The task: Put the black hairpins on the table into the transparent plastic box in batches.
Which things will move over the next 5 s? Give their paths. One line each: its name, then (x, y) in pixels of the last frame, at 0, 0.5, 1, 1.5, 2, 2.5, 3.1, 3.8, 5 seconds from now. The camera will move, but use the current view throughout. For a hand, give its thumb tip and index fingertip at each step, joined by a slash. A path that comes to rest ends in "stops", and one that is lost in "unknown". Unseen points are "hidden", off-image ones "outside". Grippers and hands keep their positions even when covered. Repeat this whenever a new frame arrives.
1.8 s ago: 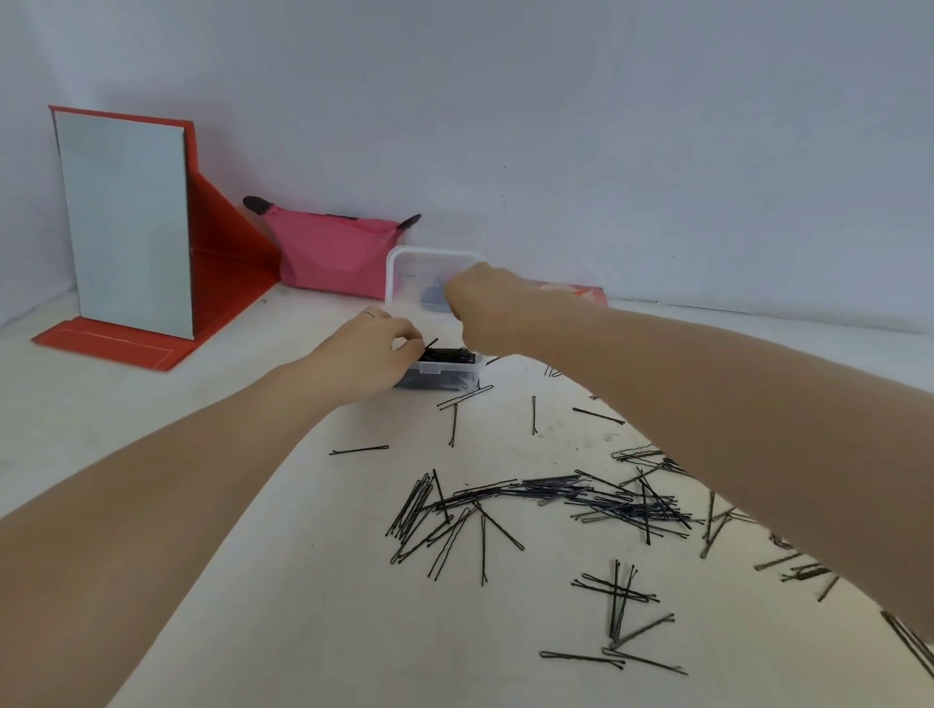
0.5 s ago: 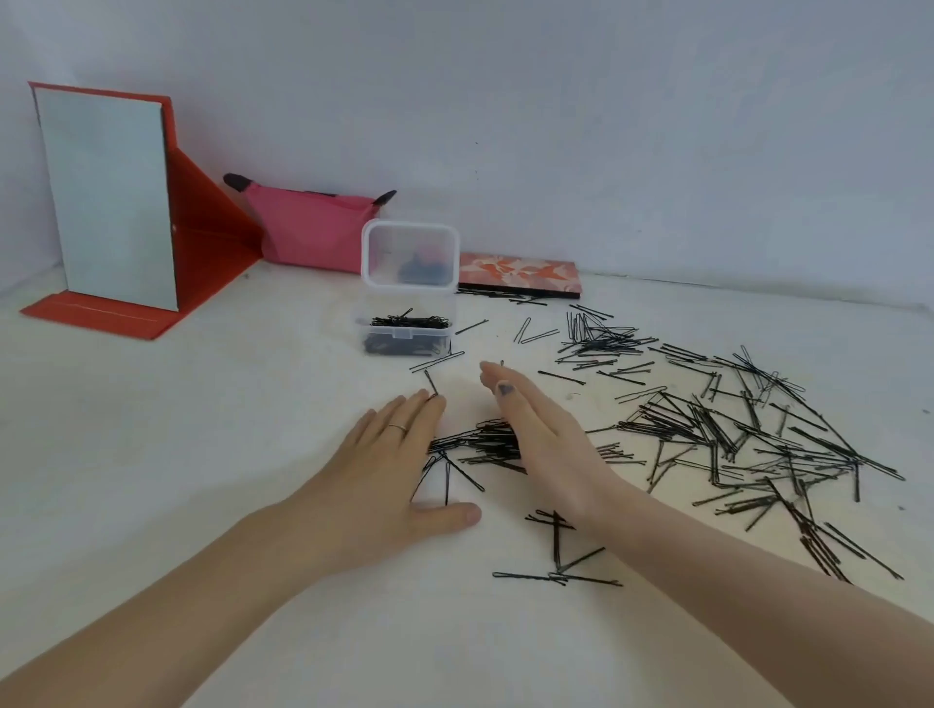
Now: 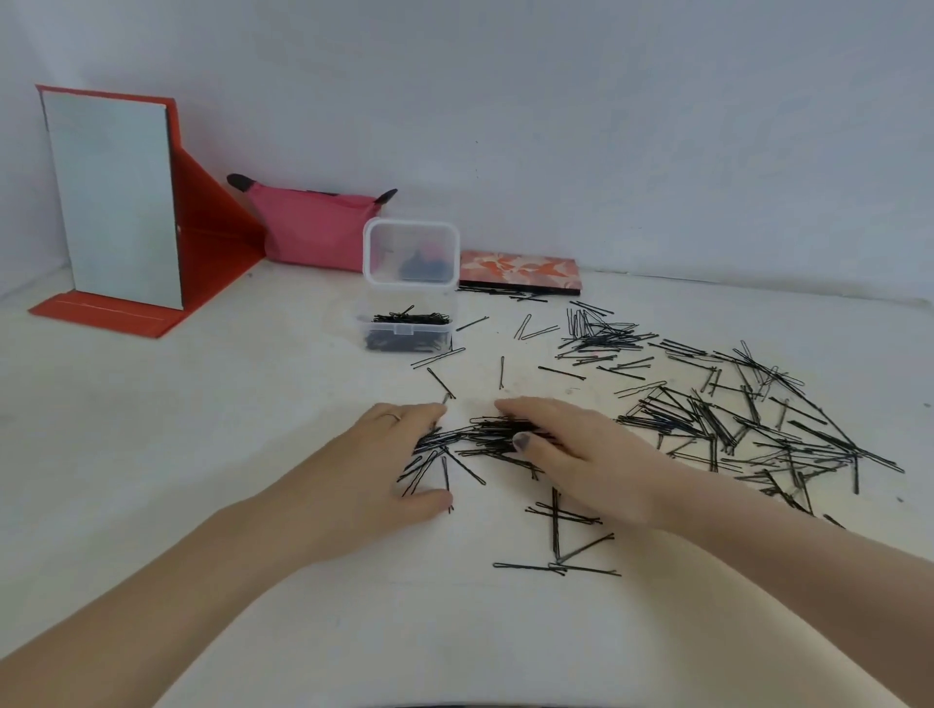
bunch of black hairpins: (504, 432) (515, 441) (495, 444) (506, 411) (413, 279) hidden hidden hidden hidden
bunch of black hairpins: (425, 453) (420, 446) (424, 450) (437, 458) (434, 465) (414, 299) hidden hidden hidden
left hand: (458, 486)/(452, 393) (410, 450)/(420, 437) (407, 444)/(417, 439) (400, 440)/(398, 439) (408, 447)/(399, 444) (392, 292)/(382, 298) (437, 299)/(438, 302) (469, 433)/(457, 346) (525, 489)/(493, 366)
right hand: (519, 432)/(495, 398) (518, 444)/(485, 399) (526, 435)/(499, 426) (525, 414)/(504, 416) (435, 277)/(418, 280) (496, 266)/(480, 266) (538, 331)/(520, 326) (558, 416)/(544, 377) (631, 364)/(604, 334)

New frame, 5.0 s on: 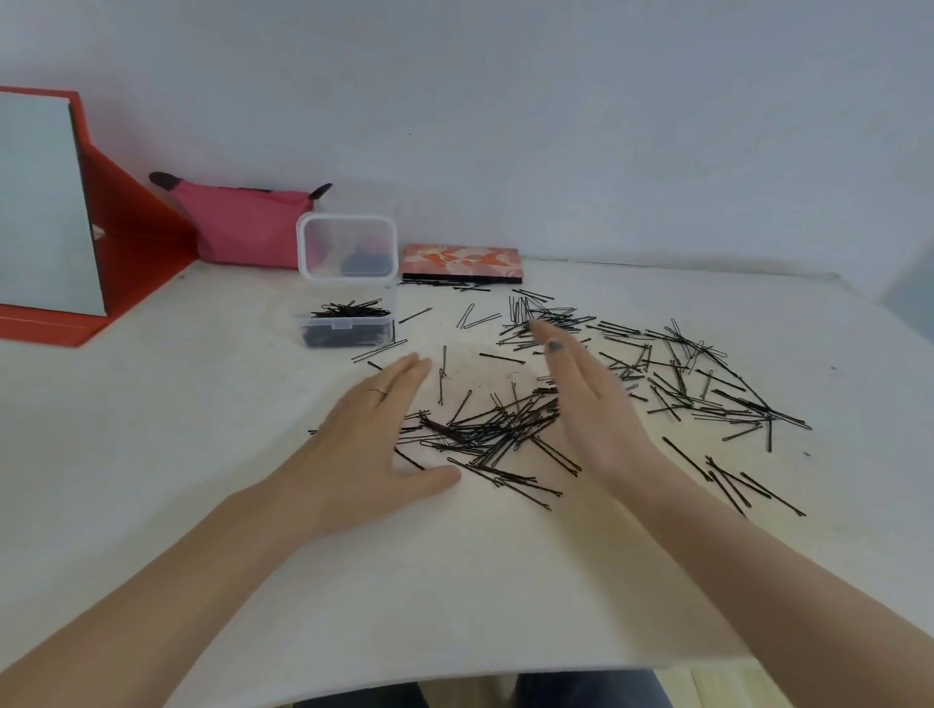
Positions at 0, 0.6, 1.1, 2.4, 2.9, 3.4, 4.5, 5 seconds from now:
bunch of black hairpins: (518, 419) (521, 415) (520, 432) (503, 430) (500, 370) (337, 275) hidden hidden
bunch of black hairpins: (450, 435) (448, 433) (434, 431) (462, 432) (414, 428) (354, 365) (352, 302) hidden
left hand: (459, 470)/(426, 353) (471, 456)/(451, 360) (459, 433)/(451, 416) (450, 424)/(458, 422) (404, 414)/(407, 419) (345, 357)/(356, 362) (337, 298)/(356, 300) (327, 299)/(358, 296)
right hand: (554, 342)/(531, 316) (538, 358)/(517, 339) (504, 453)/(495, 391) (517, 421)/(500, 431) (511, 376)/(499, 376) (356, 276)/(349, 281) (390, 298)/(384, 304) (385, 246)/(378, 248)

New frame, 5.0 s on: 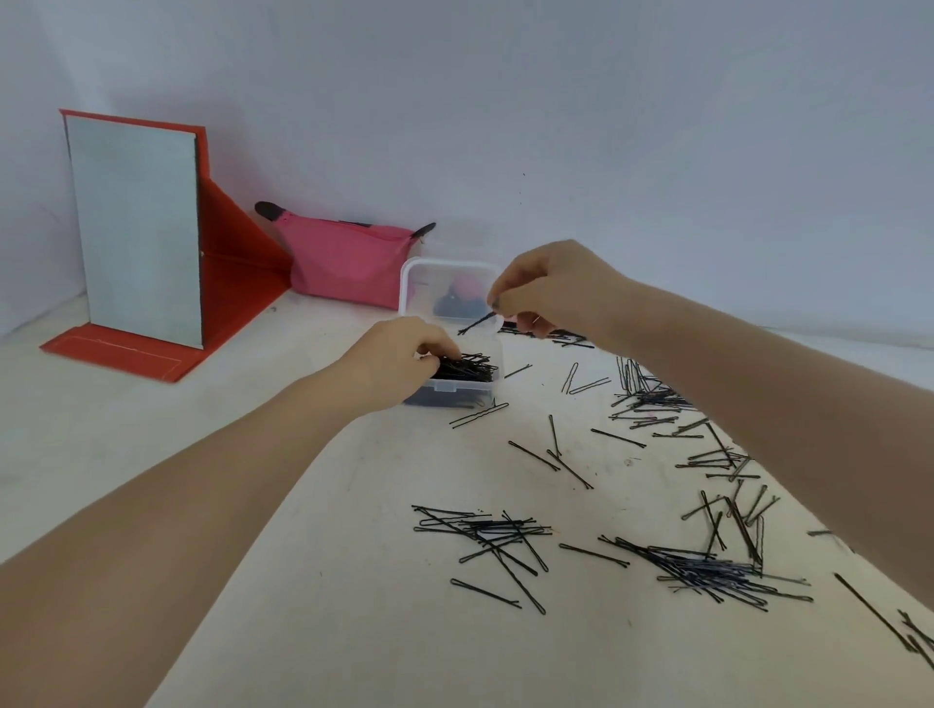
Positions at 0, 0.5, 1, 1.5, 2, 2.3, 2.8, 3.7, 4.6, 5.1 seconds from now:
bunch of black hairpins: hidden hidden hidden (632, 552) (641, 560) (648, 556) (637, 540) (609, 549) (615, 554) (607, 466)
bunch of black hairpins: (482, 528) (482, 528) (522, 527) (552, 541) (586, 553) (592, 546) (511, 518) (528, 531) (525, 506) (480, 456)
left hand: (429, 354)/(460, 352) (498, 405)/(505, 357) (588, 562)/(553, 433) (602, 604)/(559, 442) (676, 641)/(590, 452) (650, 576)/(594, 454) (544, 562)/(565, 477) (522, 526)/(513, 520) (531, 499)/(522, 492) (465, 457)/(457, 459)
right hand: (505, 308)/(497, 309) (551, 363)/(542, 358) (617, 478)/(586, 432) (669, 483)/(646, 438) (650, 463)/(613, 437) (647, 505)/(611, 466) (627, 557)/(593, 479) (644, 542)/(622, 537) (651, 548)/(628, 544) (626, 482)/(619, 481)

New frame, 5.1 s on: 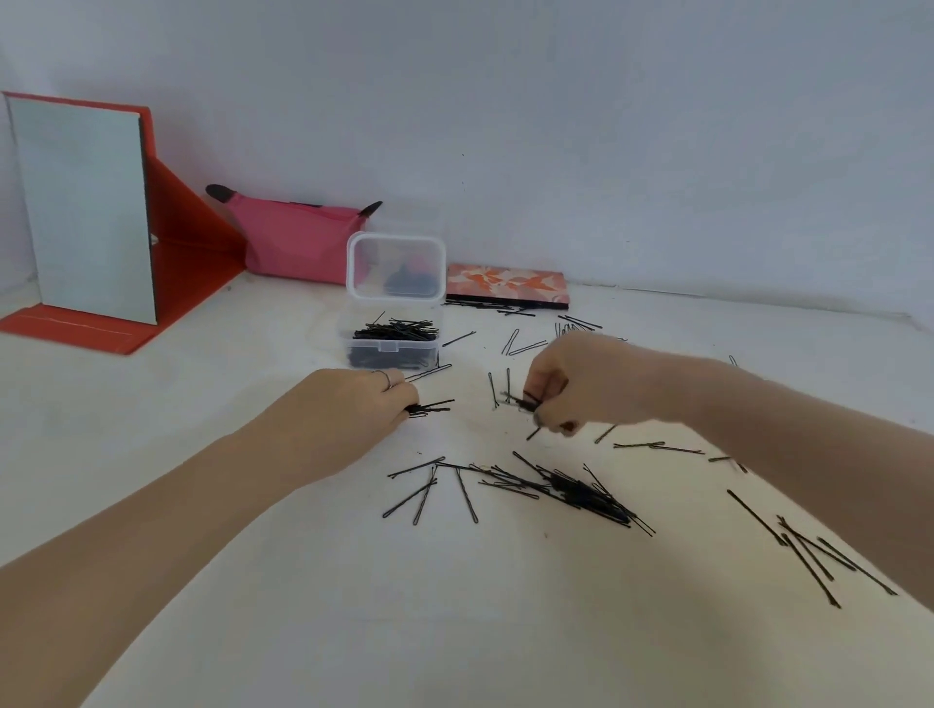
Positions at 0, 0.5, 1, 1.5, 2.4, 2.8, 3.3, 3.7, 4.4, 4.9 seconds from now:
bunch of black hairpins: (528, 404) (385, 274) hidden hidden hidden hidden hidden hidden hidden hidden
bunch of black hairpins: (422, 409) (414, 403) (404, 293) hidden hidden hidden hidden hidden hidden hidden
bunch of black hairpins: (584, 495) (584, 495) (584, 495) (584, 495) (584, 495) (584, 495) (533, 472) (527, 466) (529, 474) (525, 484)
small bunch of black hairpins: (423, 486) (423, 486) (423, 486) (423, 486) (423, 486) (423, 486) (435, 484) (445, 482) (464, 480) (480, 476)
left hand: (404, 405)/(398, 409) (390, 405)/(397, 400) (386, 291)/(385, 293) (365, 295)/(377, 297) (373, 313)/(390, 321) (379, 283)/(397, 287) (502, 441)/(498, 385) (485, 524)/(441, 449) (447, 469)/(443, 467) (423, 461)/(443, 465)
right hand: (544, 417)/(539, 417) (407, 288)/(403, 287) (457, 279)/(439, 285) (449, 300)/(429, 288) (423, 331)/(401, 330) (461, 334)/(446, 322) (541, 382)/(513, 364) (534, 480)/(540, 416) (558, 477)/(516, 427) (565, 479)/(542, 467)

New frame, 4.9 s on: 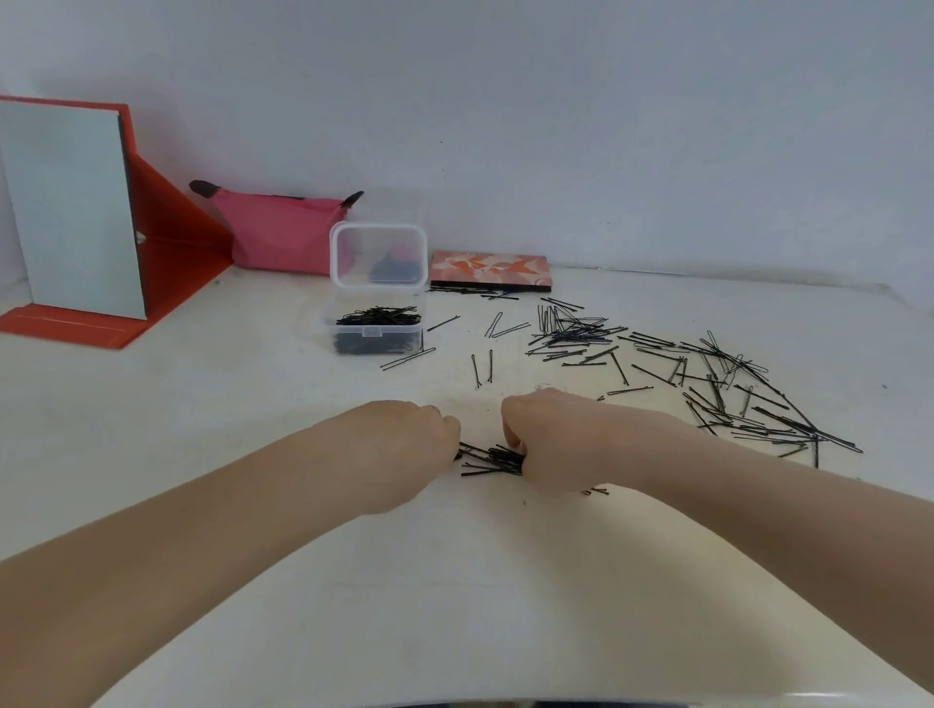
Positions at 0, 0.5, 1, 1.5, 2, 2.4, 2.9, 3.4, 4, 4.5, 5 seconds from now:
bunch of black hairpins: (509, 460) (517, 463) (533, 457) (447, 299) (376, 310) hidden hidden hidden hidden hidden hidden
small bunch of black hairpins: (464, 453) (462, 468) (451, 464) (406, 408) (401, 328) (397, 271) (395, 307) hidden hidden hidden hidden
small bunch of black hairpins: hidden hidden hidden (558, 483) (558, 483) (558, 483) (558, 483) (558, 483) (538, 472) (535, 483) (533, 484)
left hand: (408, 438)/(426, 442) (424, 447)/(429, 446) (400, 437)/(420, 442) (391, 399)/(390, 407) (333, 306)/(335, 311) (374, 269)/(382, 270) (370, 303)/(390, 303) (405, 300)/(417, 298) (443, 451)/(424, 456) (491, 452)/(486, 456) (496, 477)/(489, 455)
right hand: (543, 450)/(523, 441) (543, 458)/(548, 455) (556, 450)/(545, 448) (449, 307)/(456, 304) (382, 290)/(374, 299) (439, 267)/(418, 273) (444, 291)/(412, 291) (475, 352)/(448, 341) (568, 458)/(535, 446) (552, 478)/(533, 445) (560, 475)/(539, 445)

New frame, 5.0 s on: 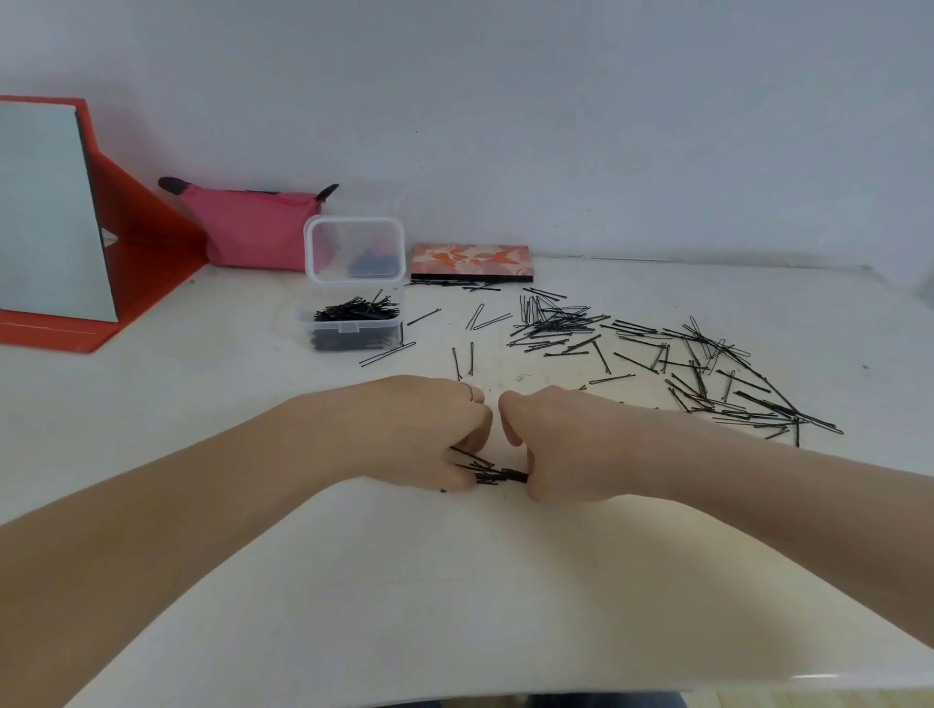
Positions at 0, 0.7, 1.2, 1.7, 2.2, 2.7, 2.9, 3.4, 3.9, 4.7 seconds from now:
small bunch of black hairpins: (515, 476) (521, 473) (525, 455) (448, 304) hidden hidden hidden hidden hidden hidden
small bunch of black hairpins: (477, 470) (480, 471) (481, 475) (414, 429) hidden hidden hidden hidden hidden hidden
left hand: (476, 471)/(469, 449) (458, 466)/(453, 447) (453, 451)/(454, 447) (391, 415)/(388, 413) (317, 301)/(312, 300) (337, 294)/(354, 282) (327, 299)/(352, 294) (338, 294)/(358, 298) (345, 283)/(365, 282) (479, 457)/(458, 450)
right hand: (540, 466)/(519, 437) (526, 467)/(521, 442) (530, 460)/(520, 422) (437, 298)/(433, 267) (389, 265)/(374, 249) (375, 305)/(362, 289) (383, 296)/(366, 285) (396, 269)/(387, 252) (408, 283)/(399, 272) (559, 478)/(529, 448)

